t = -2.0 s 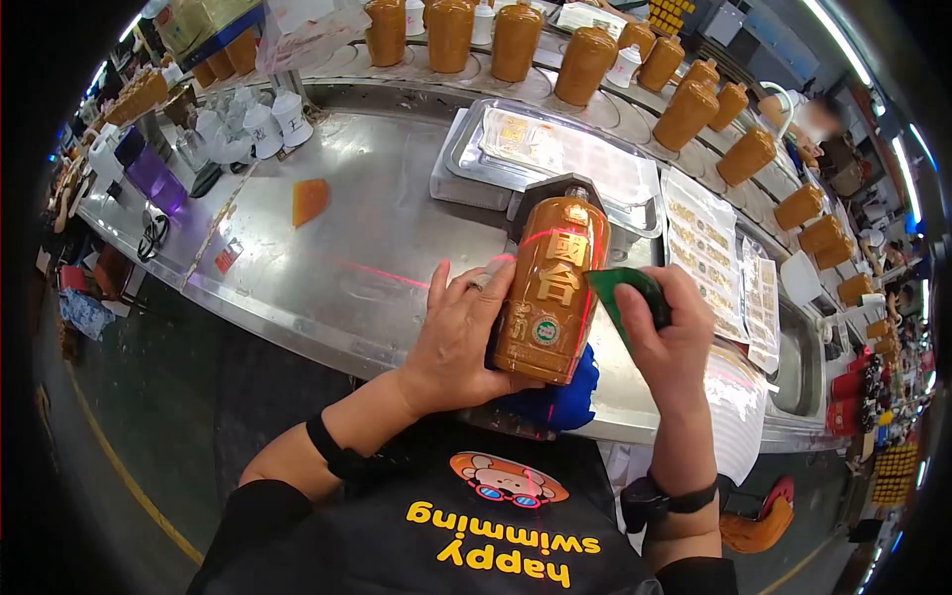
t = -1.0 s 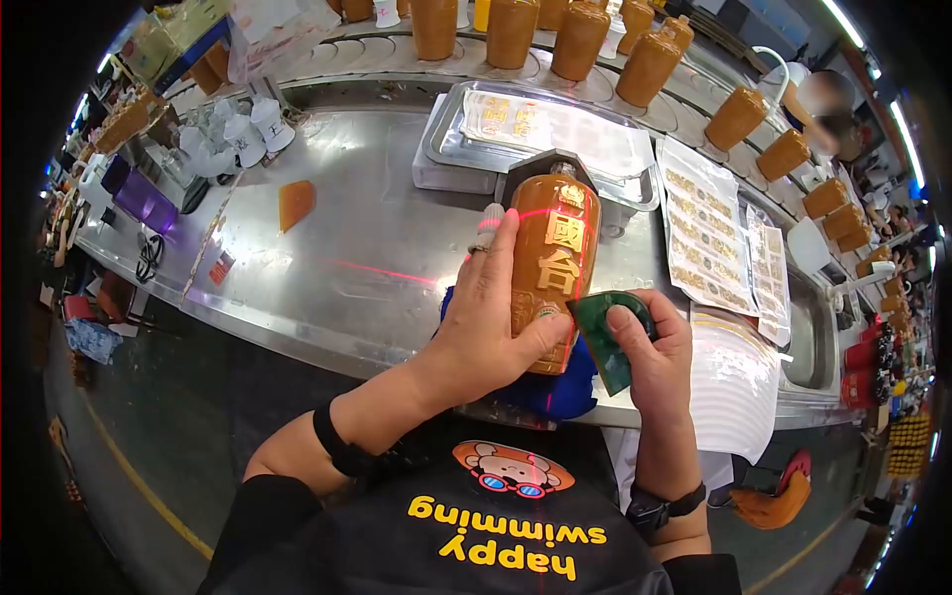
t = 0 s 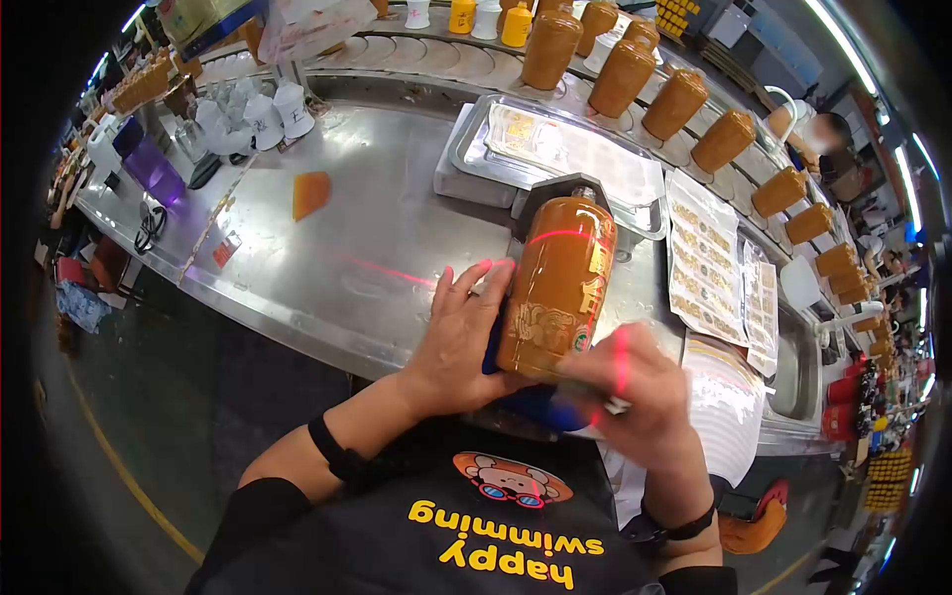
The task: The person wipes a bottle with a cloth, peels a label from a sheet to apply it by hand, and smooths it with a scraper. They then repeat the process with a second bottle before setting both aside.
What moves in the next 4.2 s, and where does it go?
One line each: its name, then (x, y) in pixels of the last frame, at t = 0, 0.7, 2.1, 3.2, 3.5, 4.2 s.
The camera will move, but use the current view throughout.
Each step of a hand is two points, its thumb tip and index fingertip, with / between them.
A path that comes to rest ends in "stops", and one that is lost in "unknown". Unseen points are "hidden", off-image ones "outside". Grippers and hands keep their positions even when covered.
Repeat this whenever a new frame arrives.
brown ceramic bottle with gold lettering: (558, 286) (561, 290) (563, 292) (581, 294) (579, 294) (587, 305)
green plastic scraper: (583, 393) (578, 389) (610, 367) (594, 381) (602, 382) hidden
left hand: (532, 381)/(507, 267) (544, 387)/(516, 268) (533, 387)/(513, 278) (536, 399)/(557, 341) (519, 411)/(550, 375) (555, 379)/(548, 281)
right hand: (580, 373)/(582, 345) (578, 400)/(588, 379) (626, 343)/(621, 341) (602, 361)/(602, 358) (610, 367)/(607, 367) (722, 452)/(728, 431)

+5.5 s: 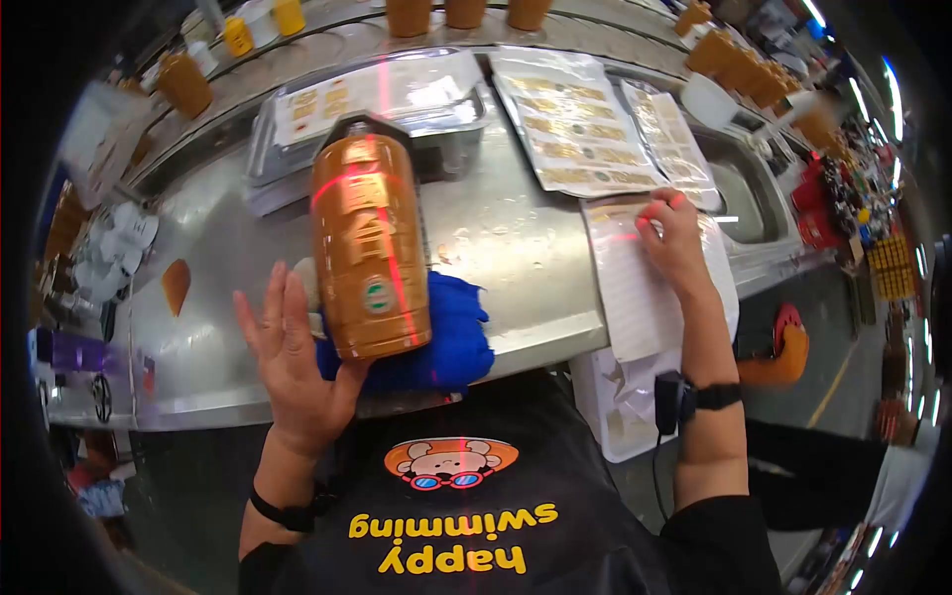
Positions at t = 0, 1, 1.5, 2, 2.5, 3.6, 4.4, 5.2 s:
brown ceramic bottle with gold lettering: (369, 242) (336, 249) (342, 244) (346, 239) (316, 258) (332, 255) (343, 253) (346, 246)
green plastic scraper: hidden (517, 272) (518, 265) (516, 265) (468, 262) (428, 295) (464, 284) (493, 310)
thin gold decal strip: hidden (468, 327) (468, 321) (468, 323) (424, 339) (397, 348) (401, 343) (413, 347)
left hand: (372, 348)/(298, 273) (391, 377)/(369, 317) (381, 349)/(382, 305) (414, 365)/(411, 304) (335, 362)/(310, 281) (339, 366)/(331, 353) (344, 345)/(320, 326) (362, 345)/(318, 306)
right hand: (642, 221)/(645, 215) (502, 347)/(495, 340) (494, 342)/(493, 328) (493, 338)/(492, 328) (454, 351)/(434, 339) (415, 357)/(425, 344) (452, 345)/(465, 333) (476, 363)/(494, 347)

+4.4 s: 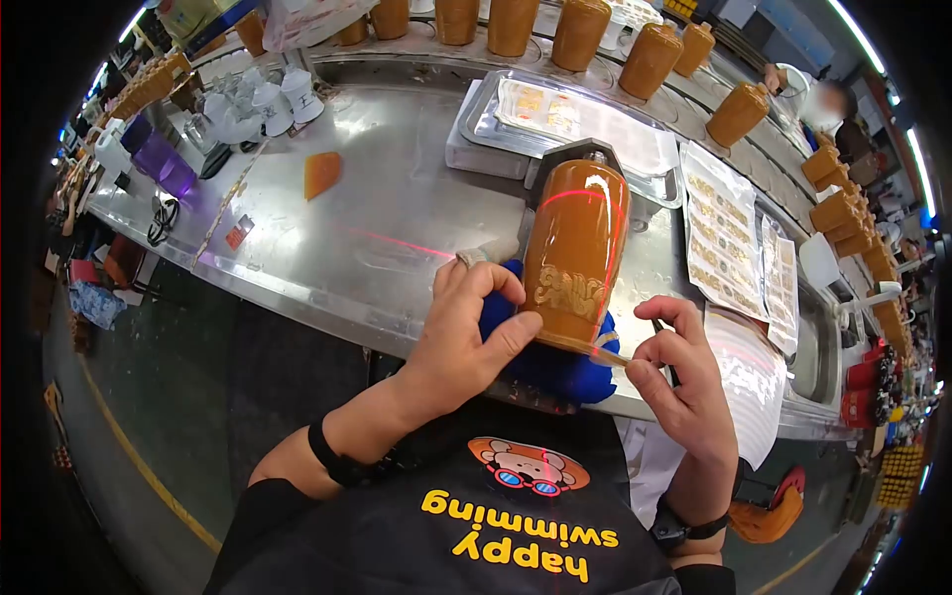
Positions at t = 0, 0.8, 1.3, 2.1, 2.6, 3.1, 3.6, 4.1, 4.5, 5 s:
green plastic scraper: (659, 330) (673, 358) hidden hidden (634, 356) (649, 356) (649, 357) (652, 357) stops
left hand: (532, 326)/(512, 298) (550, 334)/(518, 281) (539, 317)/(515, 276) (531, 365)/(533, 349) (529, 381)/(549, 384) (566, 340)/(563, 313) (540, 383)/(558, 385) (551, 377)/(566, 382) (541, 374)/(556, 376) (538, 370)/(549, 377)
right hand: (628, 370)/(638, 365) (646, 391)/(655, 385) (643, 344)/(648, 337) (587, 350)/(604, 343) (602, 372)/(611, 357) (620, 369)/(628, 366) (617, 369)/(626, 367) (619, 369)/(625, 363) (622, 371)/(630, 363) (627, 369)/(633, 364)

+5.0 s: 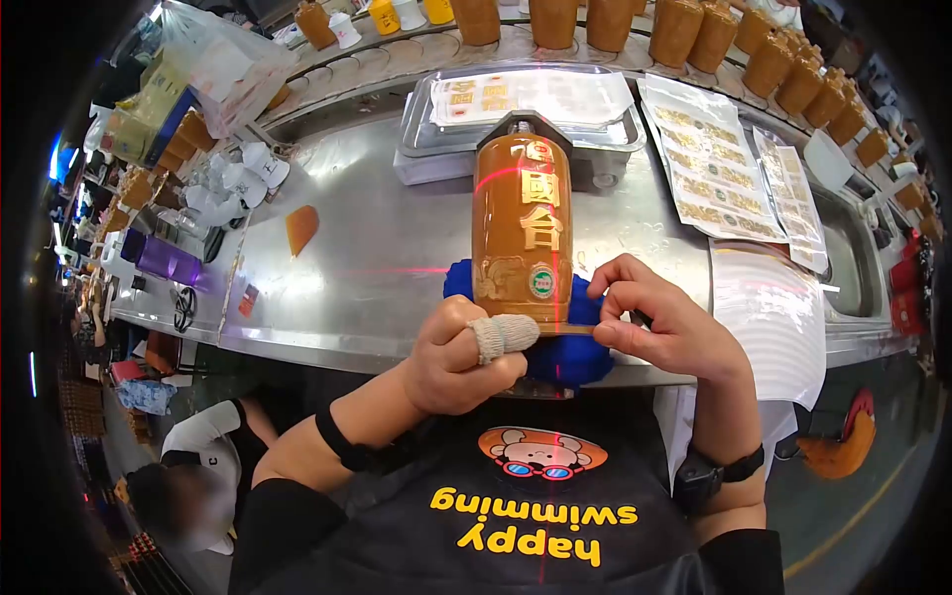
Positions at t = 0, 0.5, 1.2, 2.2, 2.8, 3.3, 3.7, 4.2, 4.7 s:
left hand: (513, 362)/(520, 367) (510, 360)/(522, 364) (511, 366)/(520, 364) (521, 357)/(531, 367) (510, 361)/(521, 369) (513, 358)/(526, 365) (512, 366)/(528, 369) (508, 364)/(518, 370) (527, 347)/(540, 327)

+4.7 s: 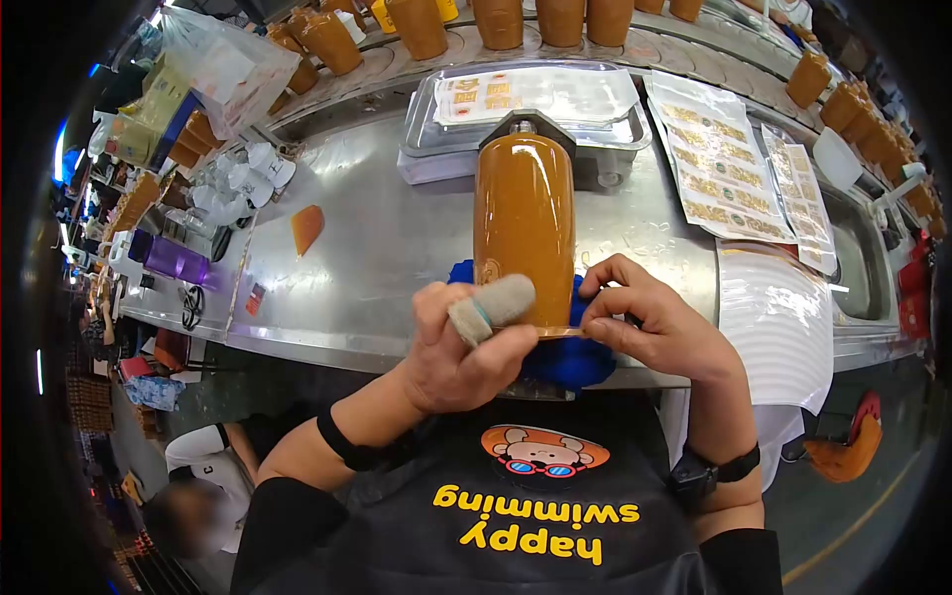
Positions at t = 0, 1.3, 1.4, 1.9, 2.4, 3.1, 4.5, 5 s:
green plastic scraper: (631, 318) (625, 322) (628, 322) (632, 323) (604, 331) (631, 323) (575, 336) (580, 337)
thin gold decal strip: (555, 332) (543, 333) (543, 333) (545, 334) (546, 335) hidden (509, 329) (513, 329)
left hand: (527, 350)/(538, 331) (526, 336)/(513, 305) (511, 352)/(502, 338) (545, 340)/(562, 329) (530, 328)/(504, 273) (539, 366)/(556, 363) (516, 337)/(474, 260) (518, 339)/(468, 249)
right hand: (593, 335)/(597, 330) (586, 337)/(600, 335) (590, 334)/(603, 335) (595, 341)/(606, 335) (567, 356)/(583, 337) (637, 300)/(637, 266) (573, 311)/(580, 300) (576, 311)/(582, 301)

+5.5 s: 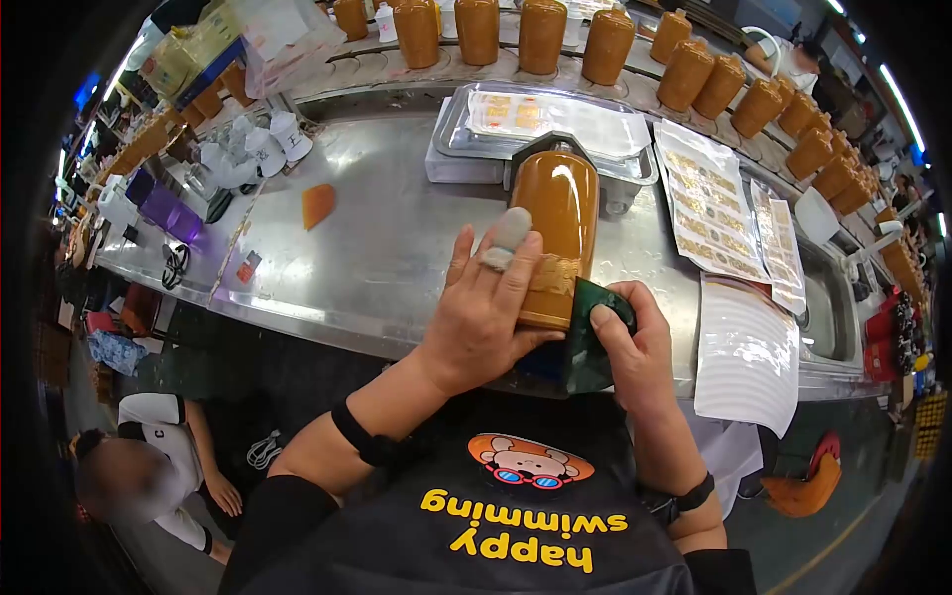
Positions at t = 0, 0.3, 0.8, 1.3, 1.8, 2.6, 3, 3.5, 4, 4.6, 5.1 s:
brown ceramic bottle with gold lettering: (550, 238) (551, 237) (556, 231) (563, 235) (545, 242) (545, 241) (542, 245) (545, 231) (540, 232) (537, 230) (529, 222)
green plastic scraper: (593, 335) (595, 336) (599, 338) hidden hidden hidden hidden hidden hidden (599, 224) (588, 225)
small square gold label decal: hidden hidden hidden hidden hidden (787, 203) (755, 194) (599, 196) (556, 201) (552, 202) (543, 200)
left hand: (553, 334)/(530, 235) (550, 330)/(506, 232) (538, 347)/(566, 307) (552, 340)/(539, 261) (531, 348)/(520, 270) (536, 353)/(514, 251) (540, 341)/(497, 227) (547, 332)/(501, 213) (555, 215)/(502, 160) (540, 198)/(510, 164) (520, 185)/(502, 161)

